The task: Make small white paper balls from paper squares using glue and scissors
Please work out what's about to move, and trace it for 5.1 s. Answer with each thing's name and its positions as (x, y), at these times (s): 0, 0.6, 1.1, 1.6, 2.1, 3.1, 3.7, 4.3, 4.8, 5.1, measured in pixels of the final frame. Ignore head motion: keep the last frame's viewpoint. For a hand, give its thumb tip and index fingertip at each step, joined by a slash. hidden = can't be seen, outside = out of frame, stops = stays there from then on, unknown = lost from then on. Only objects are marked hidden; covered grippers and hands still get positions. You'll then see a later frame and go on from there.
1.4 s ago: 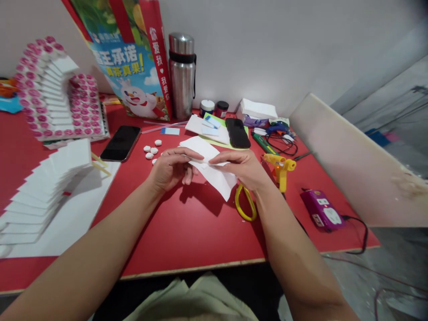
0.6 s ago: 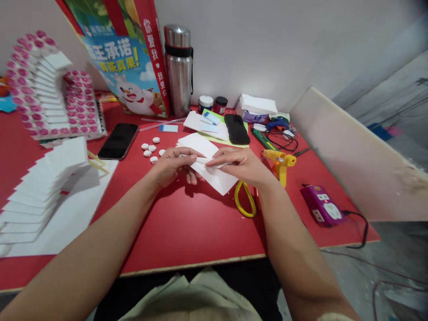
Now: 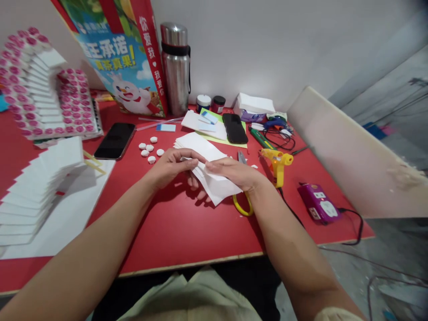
white paper square: (215, 182) (214, 181) (214, 177) (202, 167) (216, 179) (226, 185) (228, 184) (206, 168) (200, 167) (202, 168)
left hand: (202, 162)/(206, 164) (196, 154)/(200, 155) (197, 159)/(201, 156) (196, 159)/(199, 158) (199, 160)/(198, 161) (204, 164)/(202, 165) (203, 161)/(205, 160) (204, 170)/(199, 177) (201, 158)/(201, 177) (202, 165)/(196, 173)
right hand: (204, 166)/(196, 180) (207, 178)/(200, 176) (205, 155)/(197, 166) (207, 170)/(195, 171) (201, 162)/(195, 164) (203, 164)/(207, 171) (209, 164)/(212, 169) (208, 169)/(215, 176) (207, 168)/(209, 175) (203, 169)/(205, 173)

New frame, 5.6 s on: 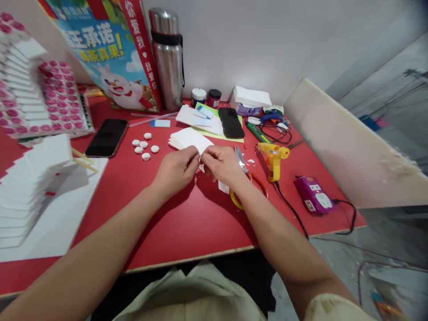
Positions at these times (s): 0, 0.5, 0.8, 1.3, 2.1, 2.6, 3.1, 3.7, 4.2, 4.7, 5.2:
white paper square: (202, 164) (211, 183) (214, 181) (212, 181) (215, 178) (212, 176) (216, 174) (215, 174) (210, 179) (212, 177) (215, 175)
left hand: (198, 158)/(196, 165) (196, 155)/(193, 164) (196, 158)/(194, 165) (200, 160)/(202, 149) (199, 154)/(206, 153) (198, 150)/(204, 152) (198, 152)/(201, 156) (196, 153)/(200, 157) (197, 155)/(199, 156) (197, 151)/(205, 152) (196, 149)/(201, 151)
right hand: (203, 156)/(208, 166) (199, 155)/(206, 166) (200, 155)/(208, 167) (203, 152)/(215, 163) (203, 153)/(205, 165) (202, 145)/(199, 154) (199, 151)/(204, 154) (198, 153)/(203, 155) (200, 152)/(202, 156) (200, 151)/(201, 153) (202, 149)/(195, 157)

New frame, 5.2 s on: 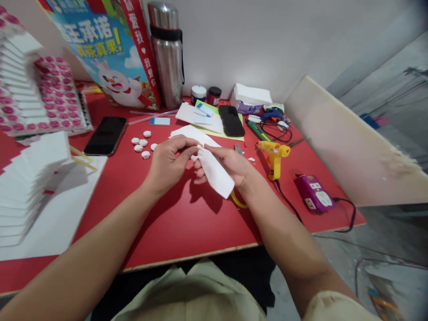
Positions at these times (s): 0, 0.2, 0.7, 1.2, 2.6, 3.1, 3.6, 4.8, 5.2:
white paper square: (215, 173) (216, 170) (214, 168) (214, 170) (212, 172) (213, 161) (214, 167) (216, 172) (214, 162)
right hand: (202, 147)/(195, 155) (202, 144)/(198, 152) (195, 150)/(193, 151) (195, 152)/(200, 162) (198, 149)/(199, 163) (203, 140)/(196, 151) (198, 146)/(196, 149) (200, 150)/(202, 156) (212, 130)/(200, 151)

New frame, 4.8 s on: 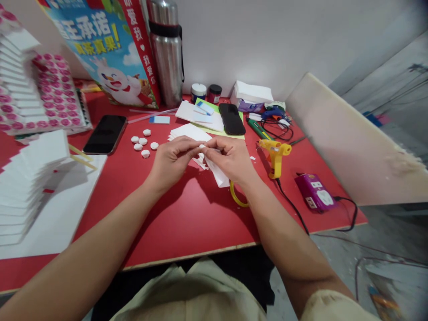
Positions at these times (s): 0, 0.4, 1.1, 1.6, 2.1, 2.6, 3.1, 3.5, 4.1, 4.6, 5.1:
white paper square: (217, 170) (214, 160) (209, 147) (208, 158) (213, 164) (204, 170) (207, 167) (203, 165) (205, 162) stops
left hand: (202, 149)/(206, 148) (195, 143)/(202, 145) (199, 145)/(201, 145) (196, 143)/(198, 142) (199, 147)/(203, 148) (199, 146)/(204, 146) (203, 148)/(207, 149) (202, 148)/(208, 151) (198, 147)/(204, 146) stops
right hand: (200, 149)/(202, 154) (213, 128)/(200, 149) (196, 144)/(201, 144) (204, 141)/(206, 149) (196, 147)/(200, 158) (197, 148)/(205, 165) (199, 147)/(201, 162) (197, 148)/(199, 158) (212, 129)/(198, 152) (199, 139)/(198, 151) (196, 145)/(192, 144)

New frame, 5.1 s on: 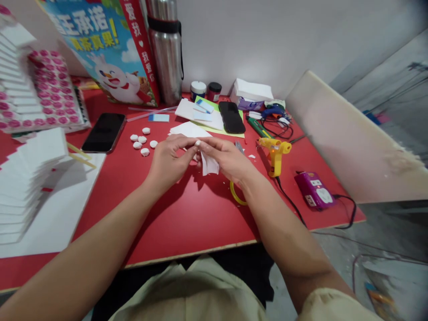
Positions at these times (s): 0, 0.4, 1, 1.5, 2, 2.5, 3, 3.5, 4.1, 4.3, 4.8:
white paper square: (208, 161) (212, 161) (200, 146) (203, 144) (201, 143) (203, 143) (207, 158) (206, 154) (200, 142) (204, 148) (210, 143)
right hand: (196, 144)/(192, 143) (199, 146)/(196, 151) (201, 147)/(208, 163) (202, 145)/(204, 158) (200, 143)/(201, 157) (201, 143)/(210, 160) (206, 133)/(198, 147) (198, 142)/(197, 144) (200, 140)/(204, 148) (201, 138)/(204, 146) (204, 141)/(207, 147)

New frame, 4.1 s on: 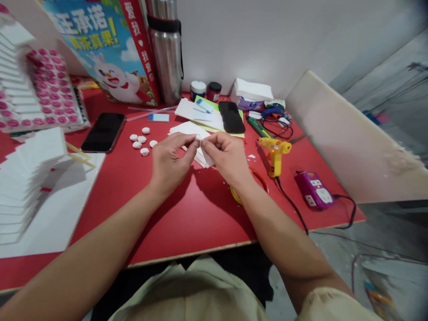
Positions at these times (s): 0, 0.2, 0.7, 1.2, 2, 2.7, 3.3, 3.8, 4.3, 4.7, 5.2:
white paper square: (200, 142) (204, 148) (210, 143) (209, 145) (208, 154) (205, 143) (210, 143) (208, 145) (213, 153) (212, 150) (204, 143)
right hand: (200, 140)/(204, 147) (201, 138)/(203, 146) (204, 141)/(207, 147) (200, 143)/(201, 148) (204, 136)/(197, 141) (200, 141)/(205, 148) (203, 142)/(207, 150) (203, 144)/(206, 153) (211, 131)/(198, 150) (208, 132)/(201, 144) (201, 142)/(204, 149)

